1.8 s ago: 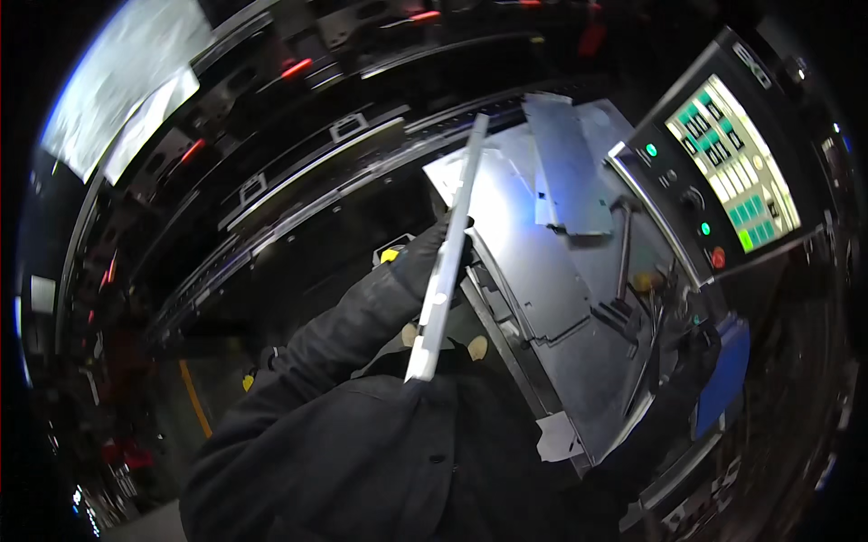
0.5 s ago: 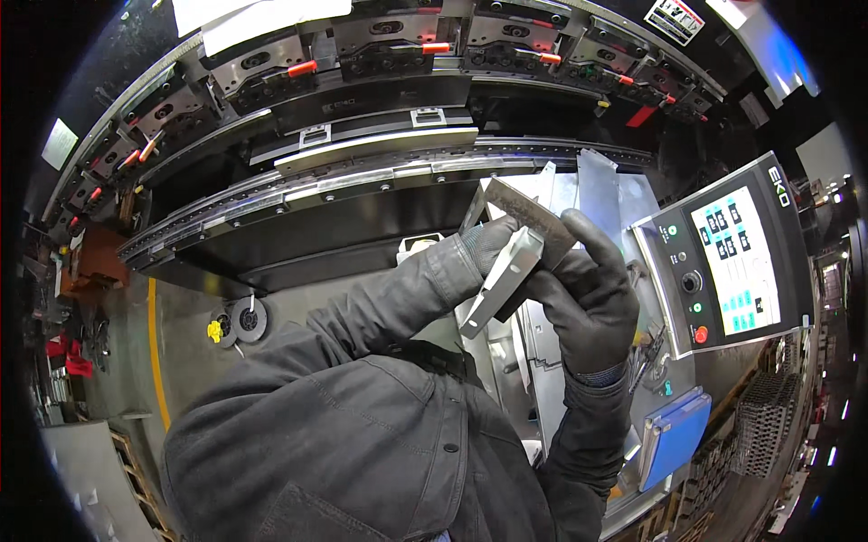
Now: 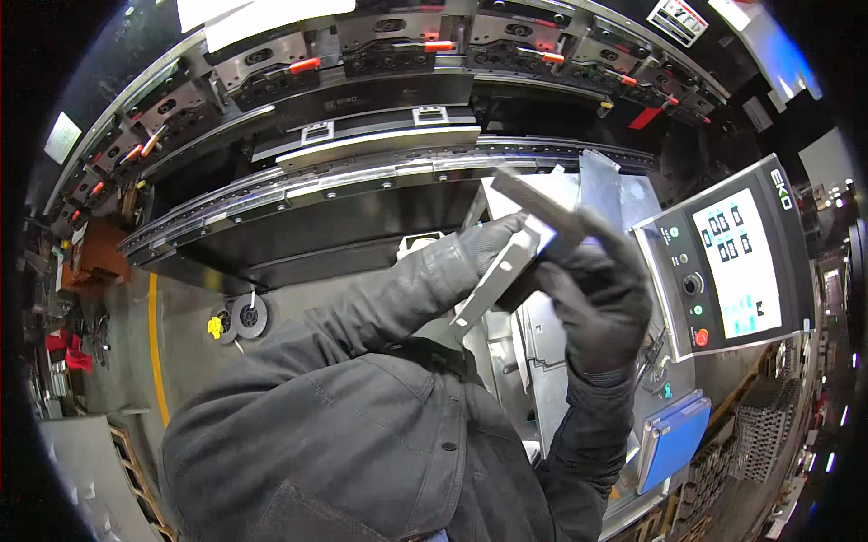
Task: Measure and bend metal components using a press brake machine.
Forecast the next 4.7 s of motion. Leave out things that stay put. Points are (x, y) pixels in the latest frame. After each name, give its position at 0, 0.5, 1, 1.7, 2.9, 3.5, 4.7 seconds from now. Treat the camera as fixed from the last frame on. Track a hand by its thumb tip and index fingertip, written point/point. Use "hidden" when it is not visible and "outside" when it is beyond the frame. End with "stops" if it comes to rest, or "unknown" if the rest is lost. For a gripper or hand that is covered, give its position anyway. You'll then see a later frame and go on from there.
long bent sheet metal panel: (499, 275) (474, 316) (498, 343) (513, 326) (522, 309) (523, 309) (510, 313)
L-shaped steel try square: (556, 228) (615, 218) (606, 216) (603, 211) (627, 214) (534, 213) (553, 234)
left hand: (504, 224)/(527, 245) (481, 302)/(517, 305) (485, 369)/(503, 367) (499, 371)/(526, 341) (518, 253)/(569, 262) (544, 251)/(571, 249) (510, 258)/(523, 261)
right hand: (557, 267)/(600, 199) (606, 243)/(634, 208) (603, 245)/(625, 210) (598, 244)/(620, 207) (618, 249)/(659, 198) (544, 269)/(573, 202) (562, 288)/(604, 223)

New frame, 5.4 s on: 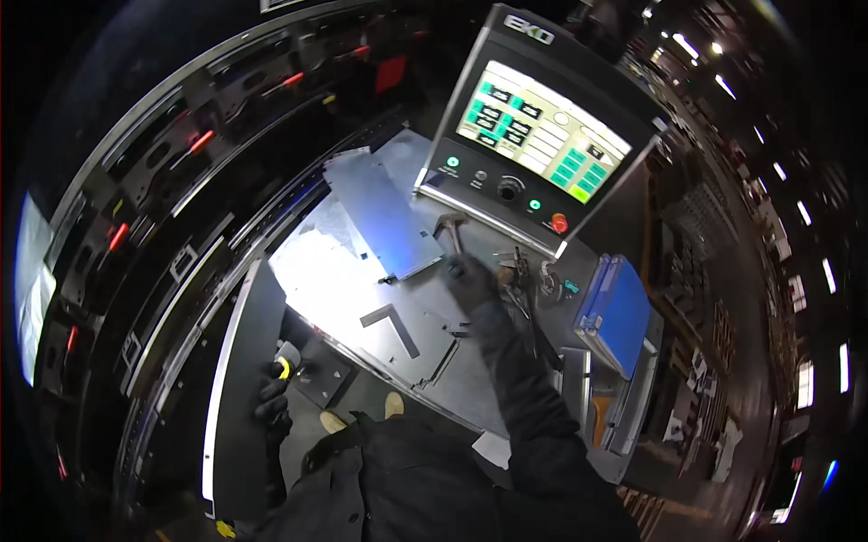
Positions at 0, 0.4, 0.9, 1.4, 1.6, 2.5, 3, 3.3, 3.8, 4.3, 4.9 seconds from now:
left hand: (252, 383)/(261, 384) (234, 393)/(254, 375) (224, 396)/(256, 376) (219, 403)/(249, 381) (236, 396)/(261, 382) (242, 394)/(262, 376) (235, 394)/(265, 373) (242, 398)/(259, 380) (242, 393)/(268, 374) stops
right hand: (450, 267)/(449, 253) (560, 208)/(577, 193) (479, 135)/(495, 110) (483, 161)/(498, 135) (523, 185)/(543, 165) (543, 193)/(560, 176) (547, 197)/(565, 179) (543, 190)/(558, 175) (544, 199)/(560, 184) (545, 193)/(560, 178) (568, 189)/(588, 175)

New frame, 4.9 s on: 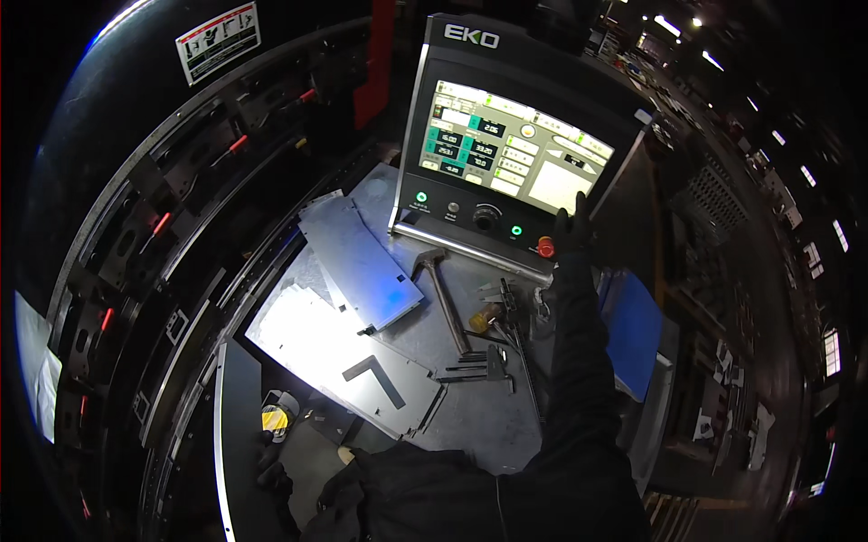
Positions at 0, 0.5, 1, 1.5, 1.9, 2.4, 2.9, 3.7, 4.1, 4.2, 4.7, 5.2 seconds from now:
long bent sheet metal panel: (239, 444) (238, 449) (238, 483) (227, 463) (188, 413) (177, 369) (175, 368) (182, 357) (178, 358) (178, 358) (177, 368) (176, 372)
left hand: (245, 444)/(262, 429) (248, 450)/(263, 433) (237, 466)/(246, 448) (227, 467)/(228, 452) (194, 446)/(185, 439) (174, 393)/(150, 391) (163, 402)/(157, 396) (155, 388)/(150, 381) (155, 385)/(143, 383) (153, 387)/(142, 385) (142, 397)/(139, 396) (139, 402)/(144, 400)
right hand: (556, 205)/(576, 186) (536, 230)/(553, 209) (432, 285)/(434, 260) (293, 439)/(280, 427) (232, 343)/(229, 354) (209, 289)/(204, 286) (202, 292)/(200, 282) (218, 259)/(216, 265) (215, 261)/(215, 266) (216, 261)/(216, 266) (214, 265)/(215, 271) (207, 273)/(208, 279)

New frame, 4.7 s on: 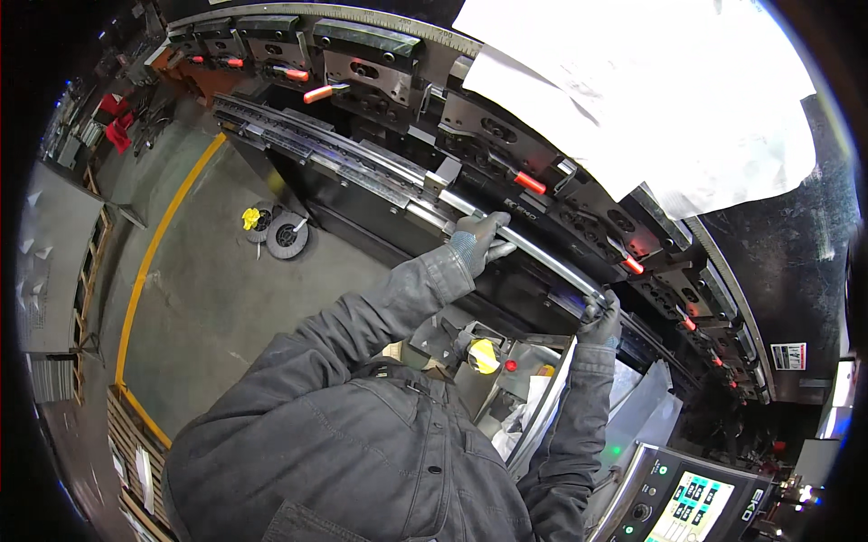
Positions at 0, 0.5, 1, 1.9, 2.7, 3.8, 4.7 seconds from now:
long bent sheet metal panel: (528, 245) (527, 248) (528, 247) (521, 319) (504, 401) (508, 429) (494, 447)
L-shaped steel try square: (543, 448) (543, 448) (543, 448) (543, 448) (543, 448) (553, 440) (591, 437)
left hand: (510, 216)/(503, 199) (502, 208)/(495, 202) (494, 204)/(493, 208) (451, 279)/(459, 261) (536, 394)/(535, 394) (533, 428)/(547, 405) (539, 417)/(544, 429)
right hand: (616, 285)/(609, 282) (613, 286)/(606, 281) (613, 292)/(606, 284) (527, 369)/(527, 361) (527, 440)/(547, 438) (525, 464)/(572, 437) (578, 449)/(617, 431)

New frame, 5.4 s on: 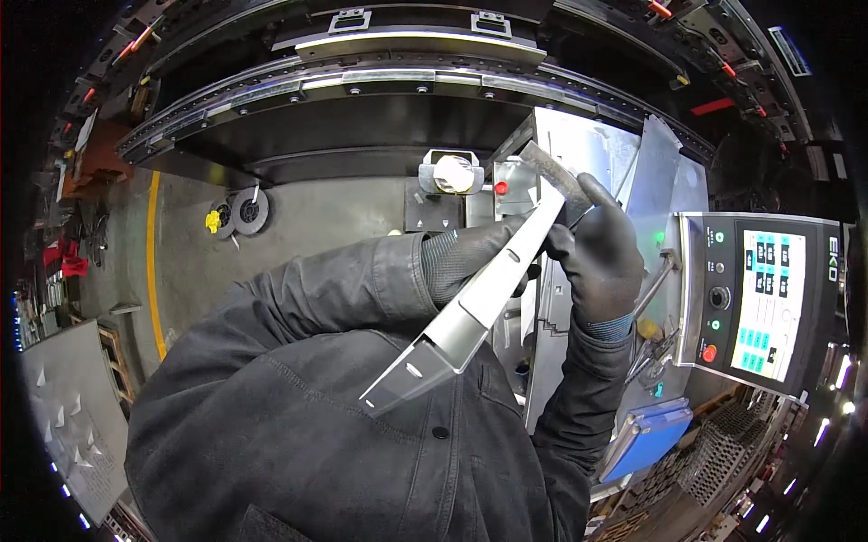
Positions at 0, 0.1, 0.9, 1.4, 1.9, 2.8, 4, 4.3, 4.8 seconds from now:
long bent sheet metal panel: (477, 301) (477, 300) (443, 302) (457, 325) (486, 251) (488, 239) (511, 204) (479, 183) (452, 189)
L-shaped steel try square: (567, 192) (566, 192) (603, 207) (601, 202) (608, 225) (518, 180) (576, 310) (567, 273) (604, 272)
left hand: (530, 224)/(537, 248) (530, 224)/(536, 251) (480, 266)/(513, 283) (501, 277)/(514, 298) (514, 204)/(530, 230) (530, 225)/(551, 223) (503, 204)/(490, 170) (465, 166)/(463, 163) (449, 172)/(445, 167)
right hand: (555, 230)/(583, 177) (552, 231)/(582, 179) (591, 226)/(620, 191) (590, 228)/(616, 194) (581, 266)/(649, 188) (509, 248)/(543, 155) (555, 313)/(555, 299) (550, 289)/(553, 276) (629, 310)/(641, 305)

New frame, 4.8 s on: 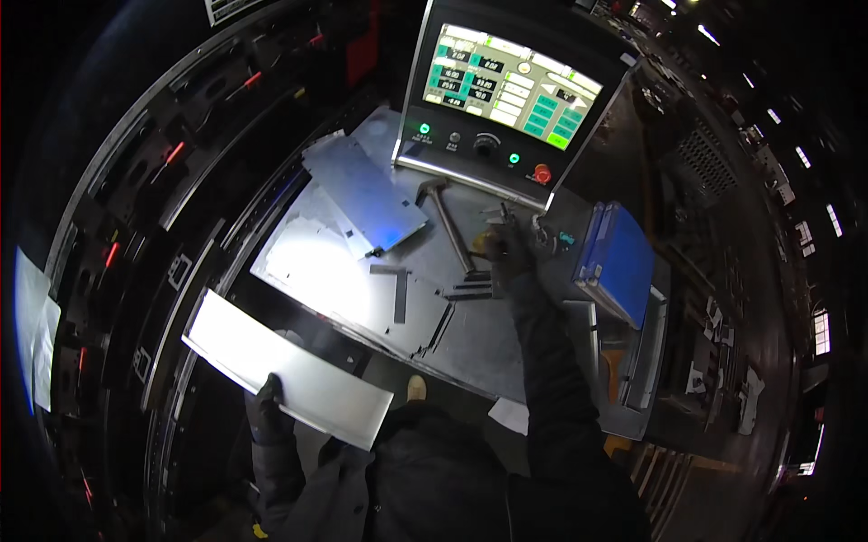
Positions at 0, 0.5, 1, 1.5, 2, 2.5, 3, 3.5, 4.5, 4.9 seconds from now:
long bent sheet metal panel: (285, 371) (279, 389) (275, 389) (273, 401) (279, 389) stops
left hand: (266, 372)/(271, 365) (266, 386)/(268, 372) (260, 393)/(260, 378) (258, 409)/(259, 394) (264, 393)/(267, 377) (270, 405)/(270, 378) (272, 399)/(268, 383) (272, 393)/(264, 378) stops
right hand: (477, 239)/(480, 223) (526, 174)/(548, 153) (479, 136)/(503, 108) (428, 106)/(445, 71) (518, 143)/(540, 120) (523, 142)/(541, 123) (544, 158)/(558, 143) (513, 144)/(528, 120) (518, 143)/(540, 120) (523, 148)/(542, 128)

